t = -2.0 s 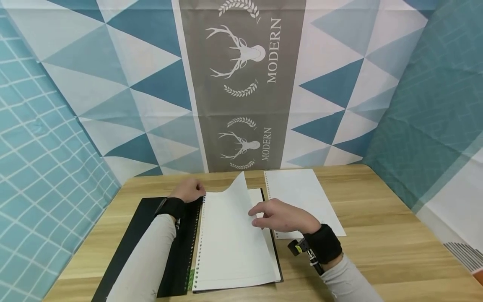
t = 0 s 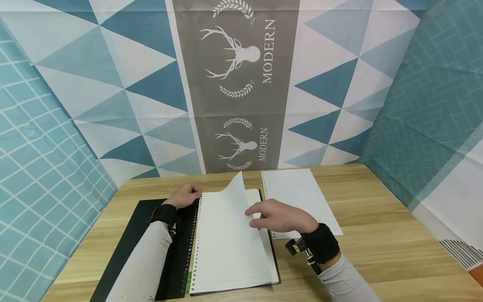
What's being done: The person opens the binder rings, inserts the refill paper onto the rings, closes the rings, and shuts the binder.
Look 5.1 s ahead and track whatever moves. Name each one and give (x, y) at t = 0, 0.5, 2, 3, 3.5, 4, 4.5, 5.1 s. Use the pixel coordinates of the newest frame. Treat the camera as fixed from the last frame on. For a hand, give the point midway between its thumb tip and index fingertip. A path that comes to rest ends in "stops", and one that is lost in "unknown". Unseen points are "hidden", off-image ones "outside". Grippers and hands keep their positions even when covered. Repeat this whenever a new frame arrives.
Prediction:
left hand: (195, 195) (195, 196) (196, 198) (196, 208) (193, 208) (194, 207) stops
right hand: (243, 223) (243, 222) (247, 219) (251, 215) (250, 215) (249, 214) (248, 213) (246, 211)

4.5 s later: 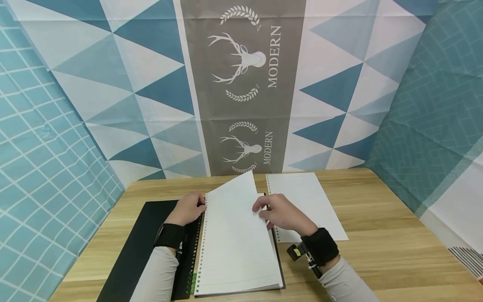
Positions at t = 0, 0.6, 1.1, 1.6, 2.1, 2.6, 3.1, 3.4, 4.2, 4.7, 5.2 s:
left hand: (199, 207) (201, 206) (202, 205) (202, 204) (202, 204) (203, 203) (205, 206) (204, 209) (204, 206) (205, 211) (204, 224)
right hand: (252, 216) (251, 213) (249, 214) (250, 213) (253, 213) (257, 218) (259, 224) (260, 225) (261, 229) (259, 232) (260, 237)

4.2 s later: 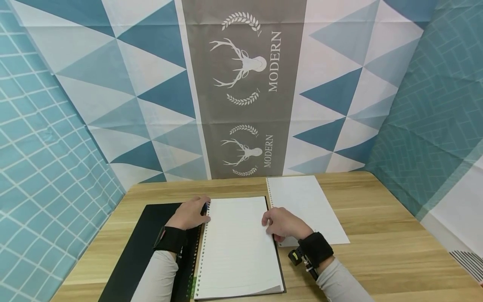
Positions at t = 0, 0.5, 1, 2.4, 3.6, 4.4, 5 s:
left hand: (205, 210) (206, 214) (205, 227) (236, 259) stops
right hand: (262, 233) (260, 235) (261, 241) (239, 264) (237, 263) unknown

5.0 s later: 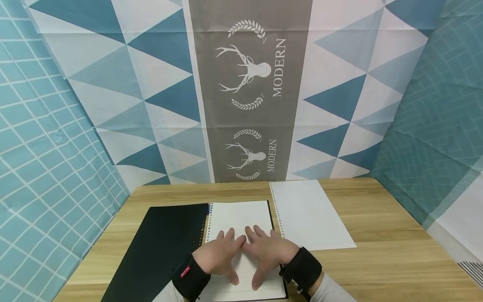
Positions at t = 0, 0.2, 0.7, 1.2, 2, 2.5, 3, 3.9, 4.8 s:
left hand: (238, 264) (239, 263) (251, 240) (272, 227) (314, 272) (315, 287) (314, 290) (311, 293) (309, 293)
right hand: (239, 268) (240, 265) (251, 225) (290, 189) (327, 213) (326, 219) (327, 224) (328, 221) (331, 220)

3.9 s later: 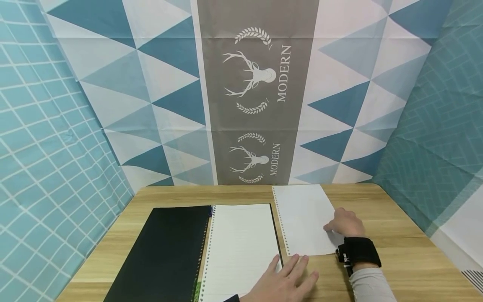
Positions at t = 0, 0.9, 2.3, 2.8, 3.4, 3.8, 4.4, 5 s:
white punched refill sheet: (307, 218) (308, 219) (305, 220) (309, 208) (310, 199) (311, 194) (310, 188) (309, 184)
left hand: (313, 297) (311, 297) (309, 298) (301, 282) (291, 259) (285, 250) (274, 235) (264, 225)
right hand: (330, 226) (333, 225) (326, 220) (326, 207) (328, 199) (329, 195) (330, 190) (331, 186)

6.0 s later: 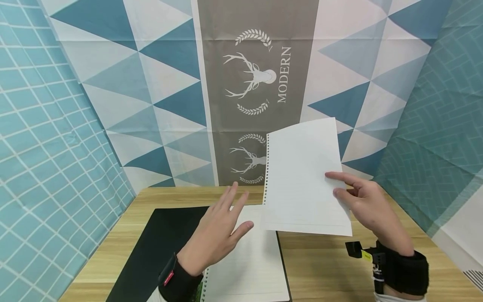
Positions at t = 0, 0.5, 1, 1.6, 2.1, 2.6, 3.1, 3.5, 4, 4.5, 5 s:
white punched refill sheet: (305, 178) (296, 177) (285, 179) (276, 180) (268, 184) (255, 191) (251, 197) (251, 204) (260, 229) (263, 241) (260, 233)
left hand: (246, 209) (238, 204) (228, 198) (217, 192) (209, 189) unknown
right hand: (328, 182) (320, 183) (311, 182) (302, 184) (292, 188) (278, 194) (271, 199) (263, 205) (267, 217) (272, 229) (270, 224)

